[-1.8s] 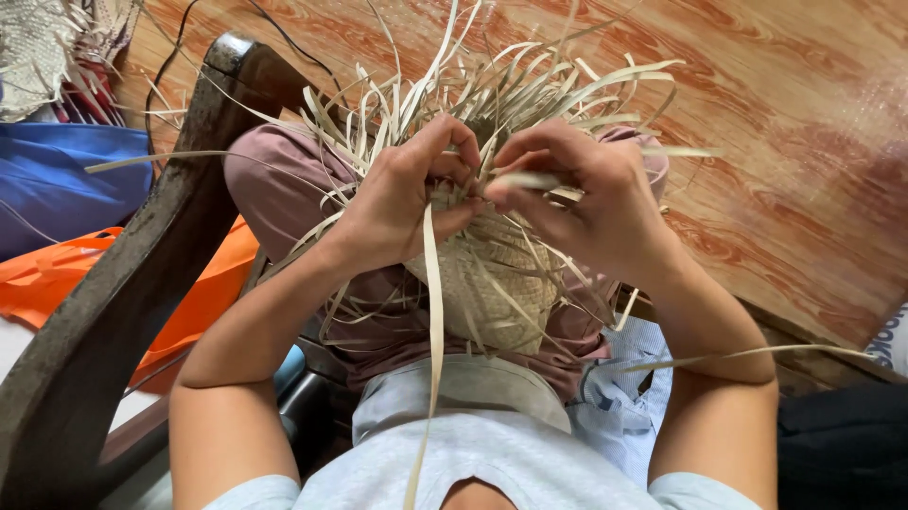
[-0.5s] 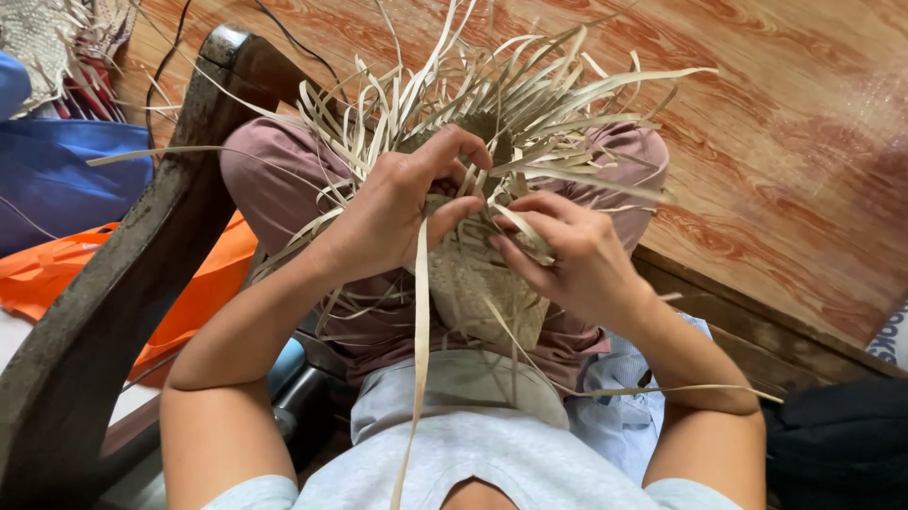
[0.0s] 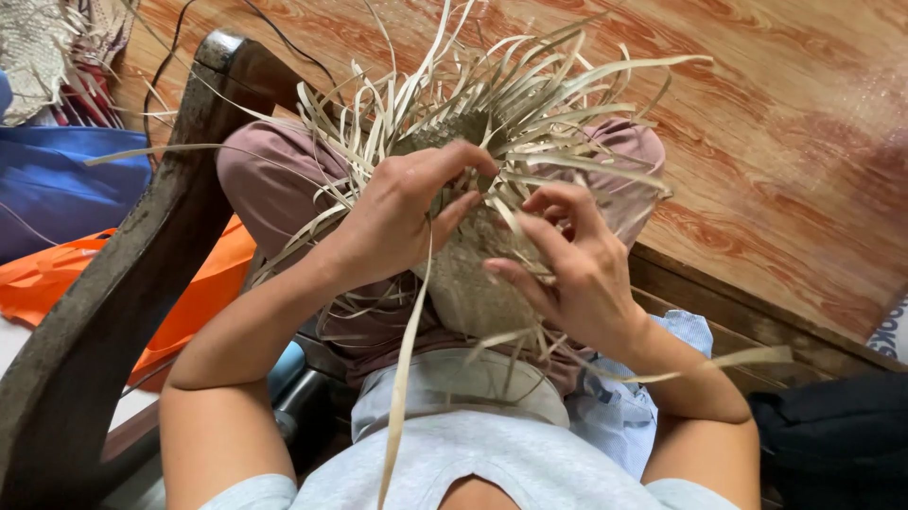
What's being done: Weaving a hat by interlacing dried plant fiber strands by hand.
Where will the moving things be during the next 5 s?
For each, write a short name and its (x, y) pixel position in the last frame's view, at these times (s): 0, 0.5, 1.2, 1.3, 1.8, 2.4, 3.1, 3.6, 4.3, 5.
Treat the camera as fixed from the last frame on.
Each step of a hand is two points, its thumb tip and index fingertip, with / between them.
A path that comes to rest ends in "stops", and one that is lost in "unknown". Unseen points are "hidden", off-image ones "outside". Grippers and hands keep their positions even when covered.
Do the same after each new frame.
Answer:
left hand: (476, 199)/(489, 171) (470, 207)/(475, 191) (471, 214)/(480, 205) (471, 215)/(486, 195) (470, 207)/(481, 188) (459, 213)/(473, 184) (468, 201)/(484, 190) (459, 211)/(476, 176) (468, 200)/(484, 156) (473, 199)/(470, 162)
right hand: (488, 261)/(508, 217) (481, 274)/(497, 227) (502, 214)/(522, 152) (502, 231)/(518, 162) (574, 232)/(542, 204) (639, 223)/(572, 233) (524, 232)/(527, 198) (507, 227)/(498, 213) (498, 218)/(502, 192) (503, 207)/(506, 187)

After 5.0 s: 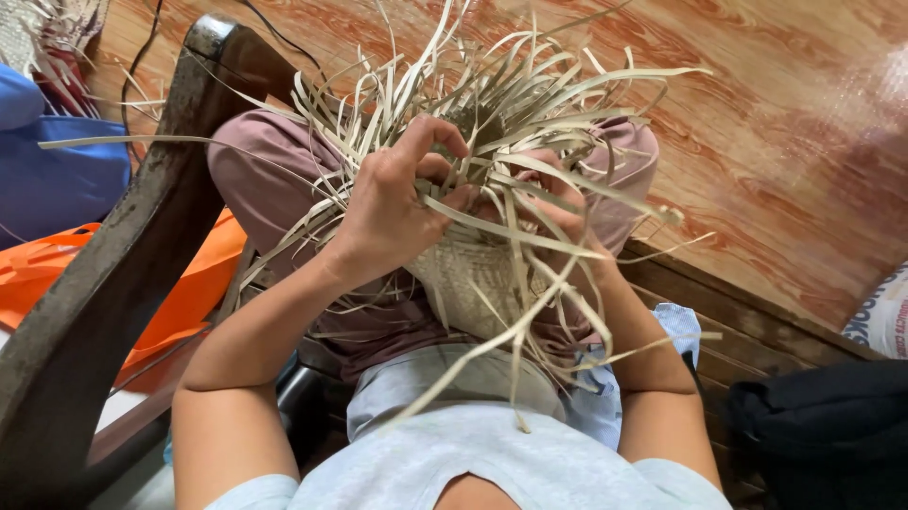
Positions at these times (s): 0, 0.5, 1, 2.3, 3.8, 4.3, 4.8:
partly woven straw hat with loose strands: (474, 229) (482, 226) (482, 224) (485, 226) (418, 233) (443, 236) (464, 235)
left hand: (468, 192)/(466, 154) (474, 180)/(474, 163) (481, 191)/(472, 158) (476, 208)/(484, 187) (331, 228)/(306, 223) (460, 195)/(451, 198) (469, 195)/(454, 196)
right hand: (496, 200)/(499, 180) (668, 340)/(663, 338) (523, 246)/(524, 215) (644, 173)/(631, 126) (453, 194)/(443, 184) (449, 149)/(465, 139) (496, 220)/(502, 212)

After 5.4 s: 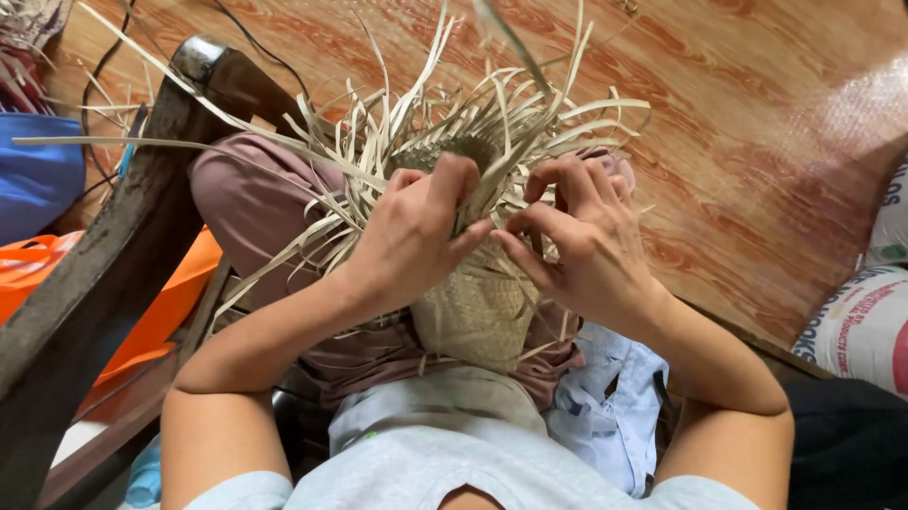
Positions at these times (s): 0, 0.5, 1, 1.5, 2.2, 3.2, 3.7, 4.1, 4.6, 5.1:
partly woven straw hat with loose strands: (480, 255) (466, 259) (462, 235) (455, 237) (470, 242) (493, 244) (478, 249) (468, 244) (450, 244) (442, 249)
left hand: (491, 222)/(474, 184) (458, 224)/(462, 205) (438, 201)/(416, 215) (423, 199)/(406, 212) (467, 200)/(479, 191) (465, 262)/(474, 265) (444, 206)/(429, 215) (425, 219)/(405, 227) (426, 239)/(418, 239) (427, 235)/(417, 241)
right hand: (496, 236)/(517, 227) (462, 231)/(475, 220) (441, 200)/(449, 185) (446, 205)/(450, 187) (485, 226)/(480, 208) (487, 215)/(482, 215) (470, 244)/(474, 222) (464, 218)/(461, 214) (535, 136)/(596, 102) (476, 202)/(464, 203)

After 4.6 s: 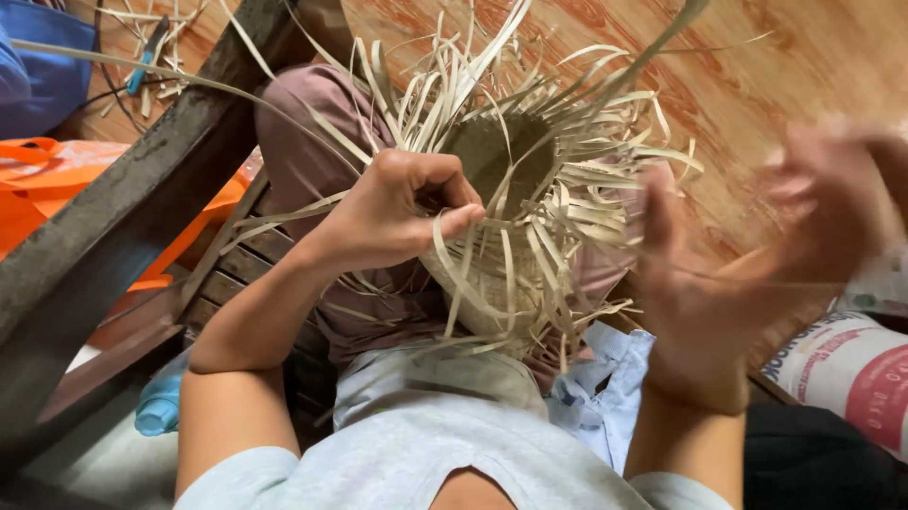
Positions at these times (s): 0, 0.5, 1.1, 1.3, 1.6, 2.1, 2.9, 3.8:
partly woven straw hat with loose strands: (504, 232) (495, 236) (495, 234) (508, 230) (520, 229) (529, 228) (537, 224) (529, 222)
left hand: (479, 222)/(470, 221) (481, 219)/(470, 223) (487, 214)/(469, 222) (492, 212)/(474, 220) (505, 219)/(487, 225) (502, 220)/(485, 225) (501, 219)/(509, 196) (503, 204)/(497, 188)
right hand: (649, 136)/(747, 113) (539, 192)/(529, 192) (484, 245)/(493, 243) (498, 238)/(497, 229) (522, 224)/(523, 221) (531, 231)/(528, 228) (532, 245)/(535, 230) (515, 242)/(506, 237)

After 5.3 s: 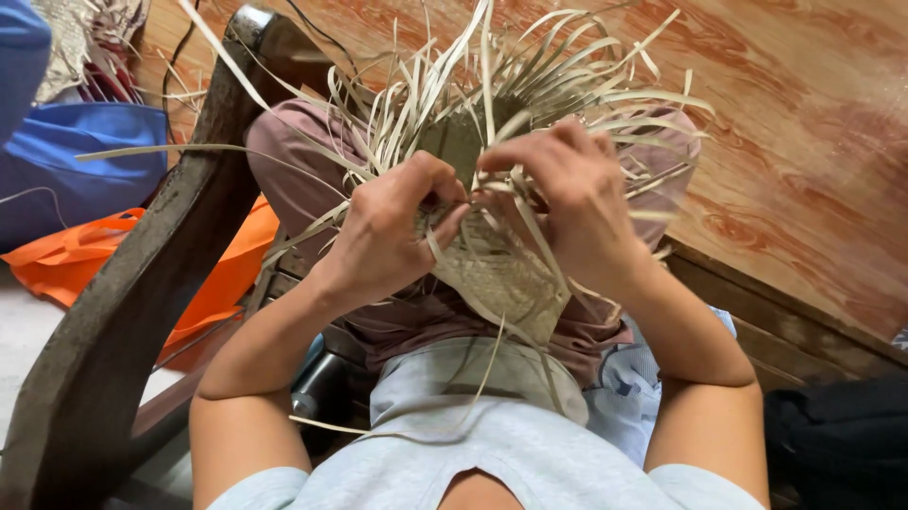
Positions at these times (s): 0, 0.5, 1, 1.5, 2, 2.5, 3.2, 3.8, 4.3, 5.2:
partly woven straw hat with loose strands: (488, 221) (500, 223) (502, 220) (490, 217) (484, 217) (477, 218) (485, 220) (495, 224) (501, 226) (450, 218)
left hand: (464, 203)/(452, 194) (454, 206)/(442, 190) (459, 207)/(448, 199) (454, 193)/(437, 162) (451, 180)/(435, 149) (448, 183)/(439, 140) (461, 193)/(450, 172) (460, 197)/(452, 160) (456, 205)/(451, 152) (445, 177)/(432, 132)
right hand: (487, 187)/(487, 171) (477, 194)/(506, 181) (470, 191)/(477, 192) (474, 180)/(477, 169) (467, 226)/(467, 225) (493, 205)/(481, 199) (485, 196)/(485, 192) (503, 186)/(493, 170) (498, 190)/(501, 186) (468, 196)/(473, 192)

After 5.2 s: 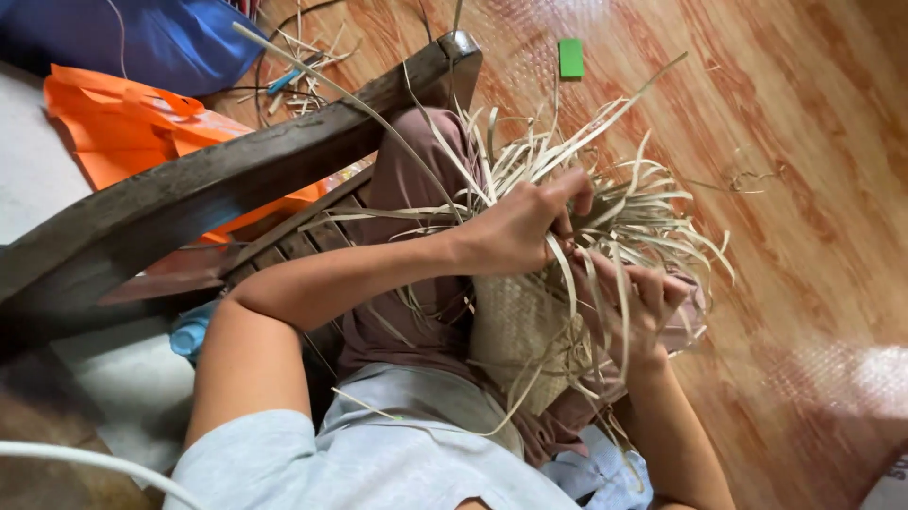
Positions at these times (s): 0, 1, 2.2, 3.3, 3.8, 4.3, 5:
partly woven straw hat with loose strands: (553, 276) (586, 285) (612, 295) (602, 292) (600, 292) (603, 296) (587, 296)
left hand: (572, 245)/(593, 210) (588, 251)/(611, 227) (601, 267)/(630, 237) (585, 272)/(636, 244) (582, 263)/(627, 241) (584, 266)/(636, 244) (595, 253)/(640, 235)
right hand: (577, 268)/(581, 268) (603, 282)/(601, 265) (622, 267)/(632, 262) (604, 305)/(601, 291) (671, 308)/(651, 294) (628, 303)/(663, 278) (626, 351)/(652, 325)

